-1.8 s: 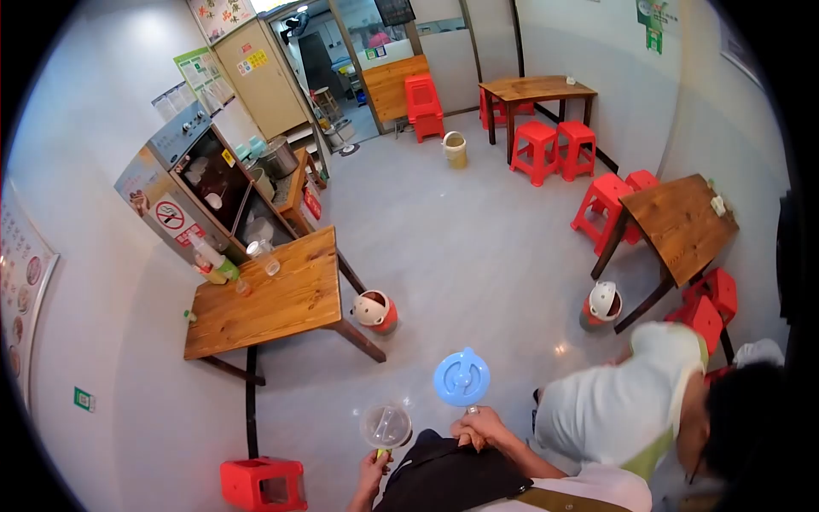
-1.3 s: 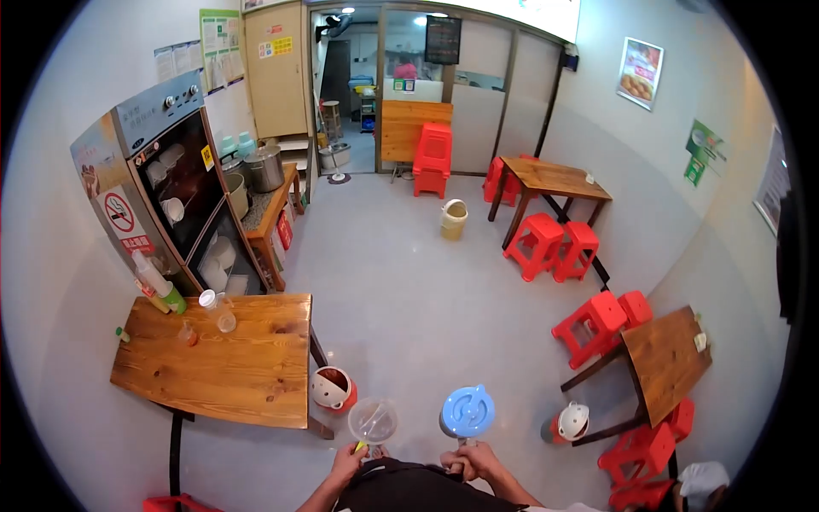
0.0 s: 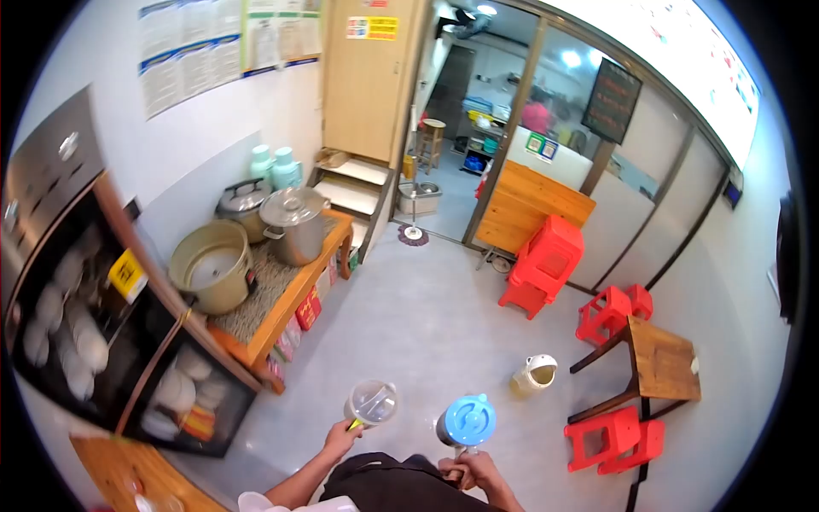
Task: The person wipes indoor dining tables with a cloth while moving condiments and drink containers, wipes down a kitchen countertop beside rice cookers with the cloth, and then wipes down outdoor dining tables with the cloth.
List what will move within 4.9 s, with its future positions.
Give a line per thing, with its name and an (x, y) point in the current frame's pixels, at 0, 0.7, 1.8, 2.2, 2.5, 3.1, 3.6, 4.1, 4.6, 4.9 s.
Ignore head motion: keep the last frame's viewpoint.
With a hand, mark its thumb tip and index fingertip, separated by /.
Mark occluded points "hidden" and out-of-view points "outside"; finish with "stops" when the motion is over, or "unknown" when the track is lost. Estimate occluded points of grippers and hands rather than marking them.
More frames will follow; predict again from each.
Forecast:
pitcher with blue lid: (467, 421) (459, 237) (469, 149) (474, 138) (479, 131) (488, 125) (494, 120) (501, 114) stops
clear pitcher with green handle: (372, 403) (394, 250) (438, 150) (449, 140) (456, 131) (465, 126) (477, 121) (490, 118) (497, 122) (498, 121)
pink cleaning cloth: (456, 471) (458, 270) (465, 160) (470, 147) (473, 138) (483, 130) (490, 125) (499, 119) (505, 127) (504, 124)
left hand: (361, 427)/(361, 431) (390, 264)/(390, 269) (435, 153)/(435, 157) (446, 142)/(447, 145) (452, 133)/(452, 135) (463, 127)/(463, 129) (474, 122)/(474, 124) (486, 118)/(485, 120) (495, 122)/(495, 124) (497, 122)/(497, 124)
right hand: (457, 459)/(454, 463) (459, 260)/(455, 266) (466, 157)/(464, 160) (470, 145)/(470, 147) (474, 136)/(474, 138) (484, 129)/(483, 130) (489, 125)/(489, 126) (499, 119)/(500, 118) stops

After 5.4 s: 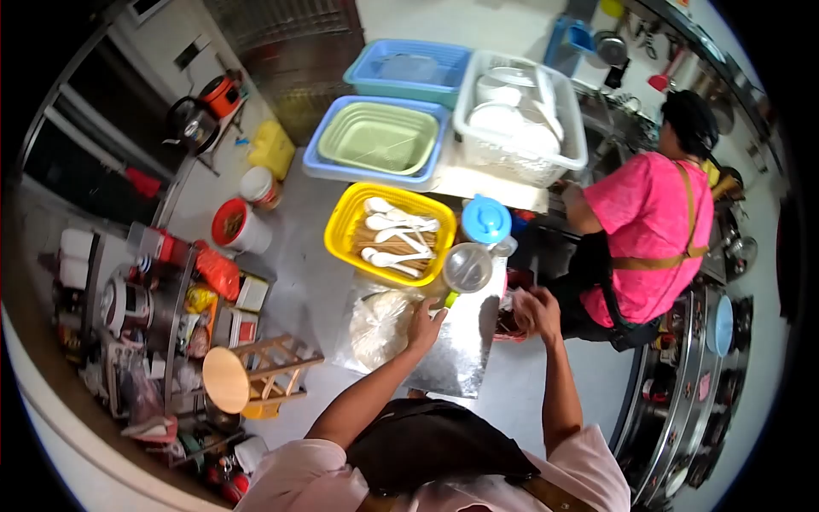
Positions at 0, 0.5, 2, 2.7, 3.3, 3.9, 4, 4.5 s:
pink cleaning cloth: (526, 311) (472, 374) (288, 429) (258, 421) outside outside outside outside
plastic bag of white food: (385, 328) (391, 330) (218, 388) stops
left hand: (441, 313)/(431, 302) (371, 321)/(369, 310) (203, 398)/(203, 396) (295, 476)/(293, 474) outside outside outside outside
right hand: (528, 299)/(530, 293) (476, 362)/(474, 358) (278, 424)/(286, 411) (250, 418)/(247, 414) outside outside outside outside

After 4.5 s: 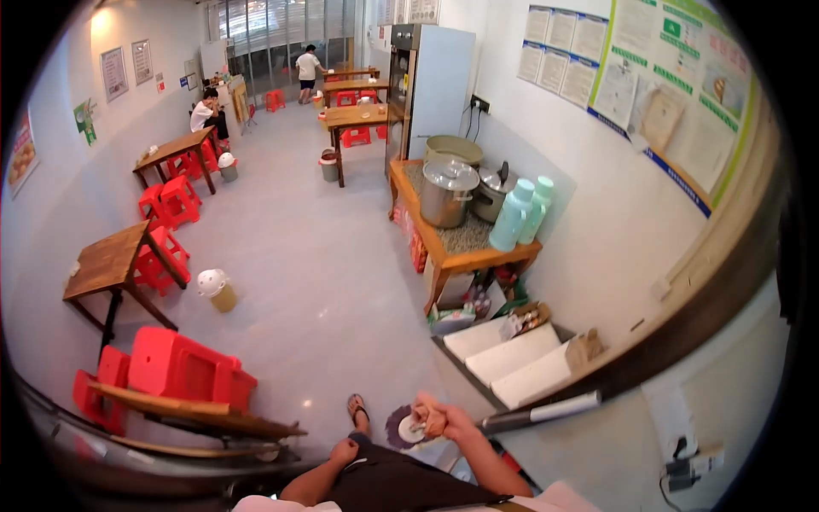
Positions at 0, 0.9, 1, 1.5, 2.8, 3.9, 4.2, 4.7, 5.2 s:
pink cleaning cloth: (427, 417) (452, 218) (453, 213) (444, 202) (332, 277) outside outside hidden hidden
steel stockpot with lid: (448, 191) (448, 191) (448, 191) (448, 191) (401, 292) outside outside hidden hidden
left hand: (360, 446)/(359, 446) (358, 261)/(353, 270) (362, 246)/(358, 255) (398, 181)/(399, 186) (449, 249)/(445, 253) outside outside unknown
right hand: (433, 403)/(424, 400) (461, 213)/(454, 213) (463, 206)/(456, 206) (452, 197)/(447, 197) (344, 283)/(344, 287) outside outside unknown

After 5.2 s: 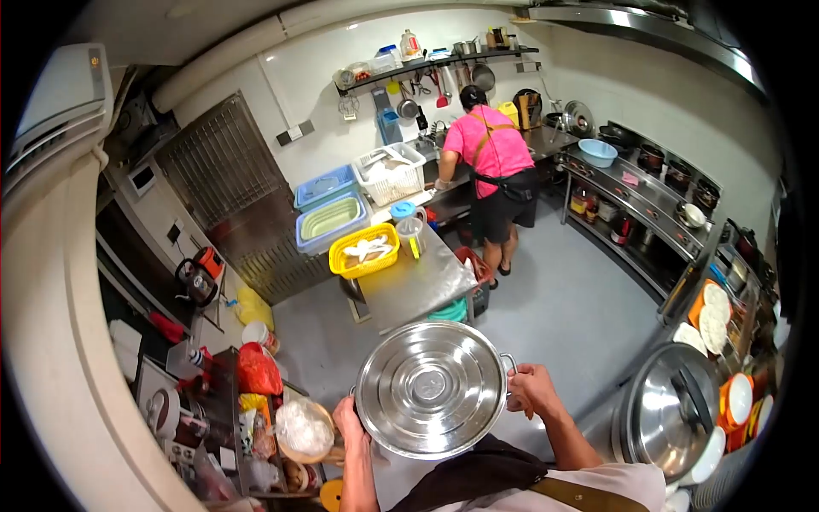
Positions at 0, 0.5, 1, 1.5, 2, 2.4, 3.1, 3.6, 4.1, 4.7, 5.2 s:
pink cleaning cloth: (520, 402) (456, 277) (435, 260) (484, 382) outside outside hidden hidden hidden hidden hidden
steel stockpot with lid: (431, 389) (397, 292) (396, 271) (392, 272) hidden hidden hidden hidden hidden hidden hidden
left hand: (351, 397)/(358, 400) (338, 298)/(341, 300) (342, 266)/(347, 268) (388, 309)/(390, 319) (489, 415)/(488, 414) outside unknown
right hand: (511, 380)/(510, 377) (448, 263)/(448, 267) (431, 249)/(430, 254) (486, 378)/(487, 388) outside outside unknown

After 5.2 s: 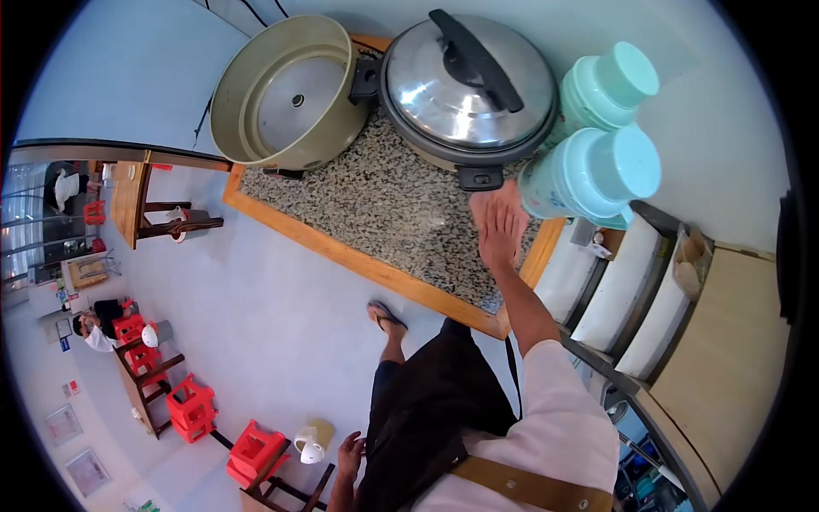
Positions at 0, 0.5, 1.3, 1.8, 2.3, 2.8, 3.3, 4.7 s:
pink cleaning cloth: (499, 212) (420, 209) (361, 166) (471, 259) (382, 179) (518, 233) (444, 197) (337, 223)
left hand: (361, 439)/(360, 431) (280, 346)/(284, 339) (263, 366)/(268, 363) (264, 341)/(270, 337) (264, 352)/(269, 347) (271, 346)/(277, 341) (266, 342)/(270, 337) (263, 340)/(268, 336)
right hand: (484, 226)/(492, 203) (418, 223)/(415, 203) (361, 172)/(357, 159) (486, 258)/(492, 250) (374, 180)/(374, 157) (495, 236)/(520, 218) (438, 200)/(442, 190) (334, 224)/(342, 210)

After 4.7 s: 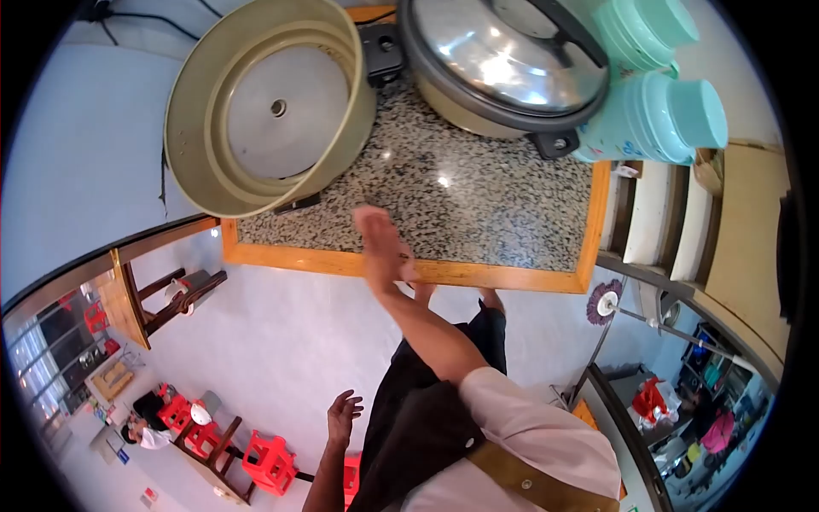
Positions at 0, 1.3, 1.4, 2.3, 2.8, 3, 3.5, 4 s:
pink cleaning cloth: (383, 238) (225, 200) (232, 229) (246, 266) (269, 266) (243, 261) (304, 266) (236, 248)
left hand: (352, 400)/(353, 391) (374, 437)/(378, 430) (377, 434)/(381, 427) (368, 423)/(372, 416) (366, 419)/(370, 411) (362, 419)/(366, 412) (338, 395)/(340, 386) (337, 392)/(339, 384)
right hand: (380, 240)/(382, 220) (233, 211)/(213, 208) (241, 235)/(219, 240) (255, 271)/(237, 280) (276, 271)/(262, 276) (259, 270)/(246, 277) (306, 278)/(293, 278) (245, 253)/(226, 248)

